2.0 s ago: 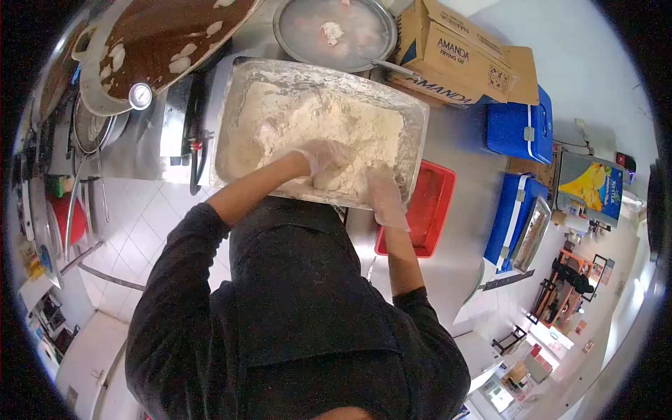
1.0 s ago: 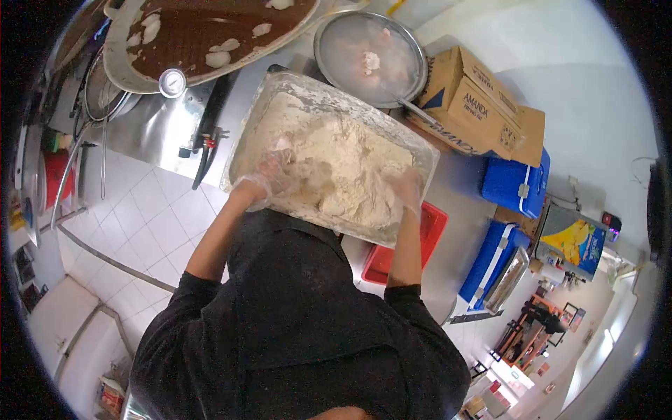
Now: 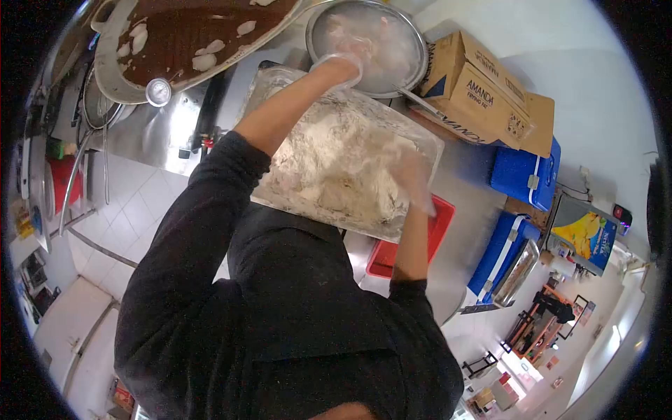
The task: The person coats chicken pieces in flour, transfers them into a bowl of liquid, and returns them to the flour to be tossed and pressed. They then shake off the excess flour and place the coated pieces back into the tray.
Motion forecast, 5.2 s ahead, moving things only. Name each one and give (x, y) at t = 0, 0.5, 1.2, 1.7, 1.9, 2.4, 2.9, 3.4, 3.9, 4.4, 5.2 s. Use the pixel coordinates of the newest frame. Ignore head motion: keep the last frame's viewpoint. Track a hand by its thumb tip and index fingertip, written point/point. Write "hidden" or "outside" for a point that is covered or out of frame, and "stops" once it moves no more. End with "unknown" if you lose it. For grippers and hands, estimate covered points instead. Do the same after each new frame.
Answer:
metal mesh skimmer: (405, 92) (405, 92) (405, 92) (405, 92) (405, 92) (405, 92) (386, 84) (373, 78) (385, 60) (374, 82) (363, 78)
large clump of raw chicken pieces: (367, 52) (367, 52) (367, 52) (367, 52) (367, 52) (367, 52) (367, 52) (362, 52) (359, 43) (355, 51) (348, 46)
left hand: (373, 62)/(368, 50) (260, 164)/(256, 150) (247, 165)/(251, 145) (252, 168)/(253, 164) (252, 168)/(252, 165) (260, 164)/(254, 163) stops
right hand: (392, 160)/(399, 152) (278, 167)/(275, 149) (325, 145)/(330, 126) (367, 145)/(371, 134) (345, 147)/(350, 143) (360, 118)/(361, 121) (395, 91)/(401, 99) (380, 95)/(381, 107) (391, 100)/(393, 100) (388, 99)/(391, 110) (386, 104)/(386, 119)

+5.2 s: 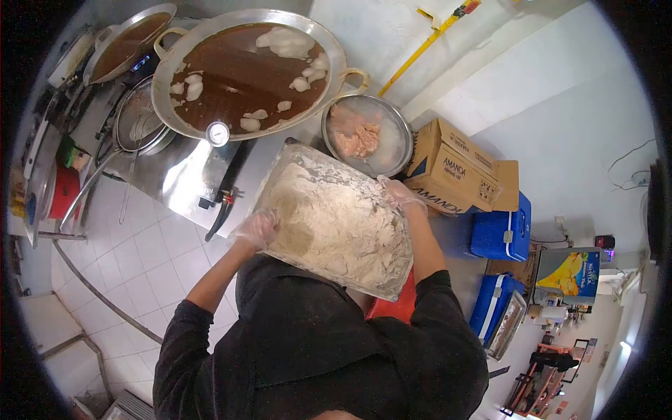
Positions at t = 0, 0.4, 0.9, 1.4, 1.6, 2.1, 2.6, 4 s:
metal mesh skimmer: (364, 160) (373, 167) (377, 174) (378, 170) (377, 170) (388, 163) (415, 141) (395, 137)
large clump of raw chicken pieces: (355, 133) (366, 142) (373, 146) (374, 142) (374, 143) (381, 132) (410, 102) (304, 232)
right hand: (382, 180)/(381, 193) (386, 193)/(382, 205) (387, 202)/(383, 211) (388, 197)/(385, 207) (387, 197)/(383, 207) (396, 189)/(393, 203) (423, 171)/(416, 187) (417, 189)/(417, 181)

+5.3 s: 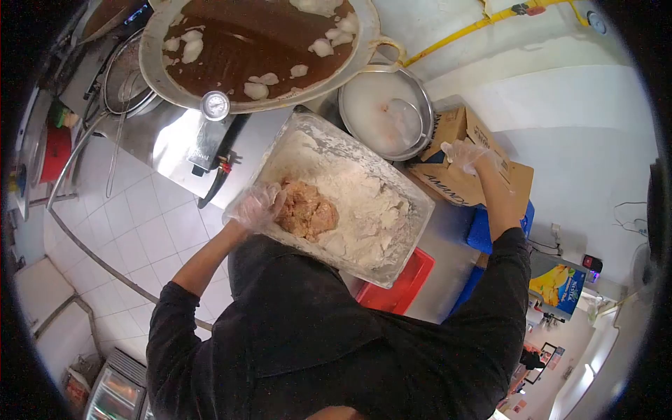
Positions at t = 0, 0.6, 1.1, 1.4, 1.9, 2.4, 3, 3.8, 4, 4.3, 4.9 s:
metal mesh skimmer: (422, 136) (385, 135) (380, 130) (381, 129) (395, 143) (398, 147) (384, 184) (430, 142) (420, 139) (402, 136) (378, 119)
smaller clump of raw chicken pieces: (390, 136) (359, 111) (362, 95) (368, 93) (384, 108) (398, 109) (379, 143) (312, 189) stops
left hand: (272, 210)/(281, 190) (269, 208)/(282, 191) (275, 204)/(278, 193) (281, 201)/(274, 197) (280, 201)/(274, 196) (282, 200)/(275, 197) (275, 201)/(274, 194) stops
right hand: (452, 151)/(457, 155) (403, 151)/(403, 167) (398, 147)/(392, 155) (399, 150)/(394, 158) (408, 171)/(402, 178) (404, 175)/(392, 179) (378, 246)/(382, 234) (425, 176)/(424, 181) (415, 160)/(416, 161) (395, 149)/(394, 153) (384, 142)/(377, 148)

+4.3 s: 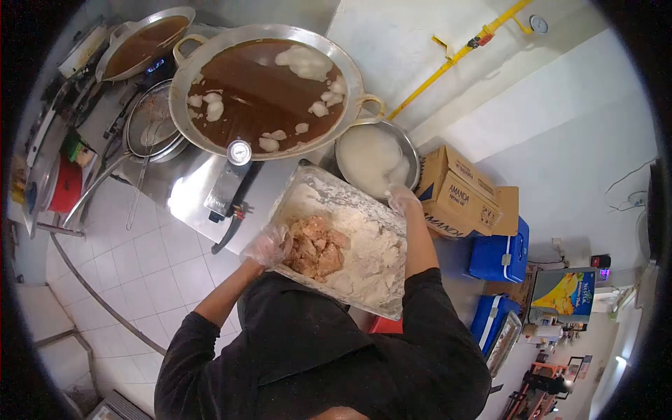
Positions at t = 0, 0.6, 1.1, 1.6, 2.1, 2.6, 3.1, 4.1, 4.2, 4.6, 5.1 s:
metal mesh skimmer: (393, 181) (370, 167) (390, 173) (397, 208) (417, 164) (392, 187) (372, 174) (388, 194) (393, 201) (392, 174) (374, 191)
small raw chicken piece: hidden (362, 131) (392, 131) (383, 174) (328, 261) stops
raw chicken piece: hidden hidden hidden hidden hidden hidden (356, 147) (380, 165) (372, 199) (350, 247) (350, 247)
right hand: (388, 193)/(388, 197) (378, 187)/(372, 193) (394, 200)/(387, 209) (395, 243)/(390, 248) (423, 189)/(424, 189) (410, 212)/(410, 212) (382, 191)/(379, 197) (388, 233)/(379, 245) (390, 235)/(385, 245) (403, 198)/(403, 199) (373, 258)/(379, 258)

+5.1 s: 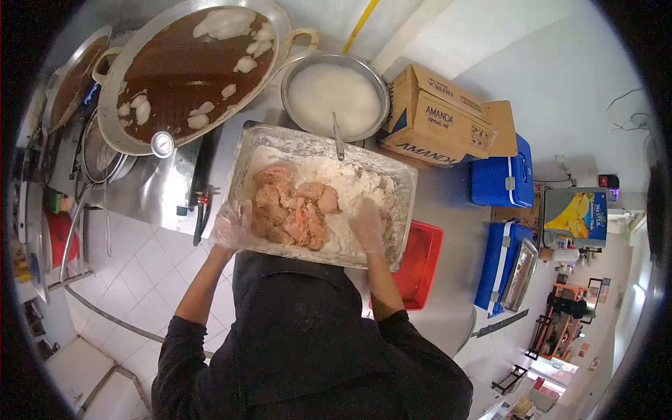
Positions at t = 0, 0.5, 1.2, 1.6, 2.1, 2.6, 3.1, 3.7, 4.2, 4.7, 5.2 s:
flour-coated chicken piece: hidden (369, 190) (346, 111) (336, 116) (336, 116) (336, 116) hidden hidden hidden hidden hidden
flour-coated chicken piece: hidden hidden hidden hidden hidden (388, 212) (385, 204) (327, 96) (318, 97) stops
flour-coated chicken piece: hidden hidden hidden hidden hidden hidden hidden hidden (380, 213) (383, 182) (355, 124)
left hand: (249, 208)/(245, 208) (247, 218)/(245, 202) (247, 223)/(246, 203) (247, 210)/(246, 201) (248, 210)/(246, 207) (246, 212)/(245, 206) (246, 220)/(247, 204) (248, 223)/(250, 204) (249, 210)/(246, 204) stops
right hand: (353, 208)/(360, 206) (367, 180)/(371, 182) (359, 106)/(360, 106) (383, 167)/(384, 164) (364, 191)/(365, 181) (381, 204)/(386, 197) (397, 185)/(400, 182) (333, 91)/(334, 90) (375, 216)/(376, 212) (376, 181)/(377, 178) (369, 133)/(372, 130)

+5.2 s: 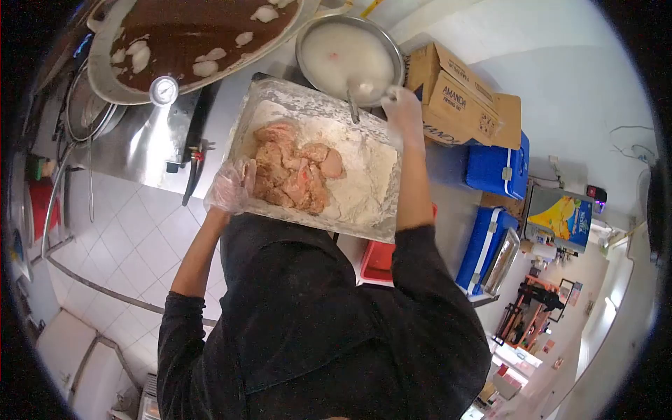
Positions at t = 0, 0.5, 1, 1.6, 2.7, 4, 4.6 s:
flour-coated chicken piece: hidden hidden hidden (352, 154) (405, 136) hidden hidden
right hand: (386, 102)/(389, 100) (372, 208)/(376, 203) (367, 192)/(374, 183) (352, 156)/(358, 135) (406, 145)/(401, 132) (331, 208)/(335, 191) (344, 188)/(345, 172)

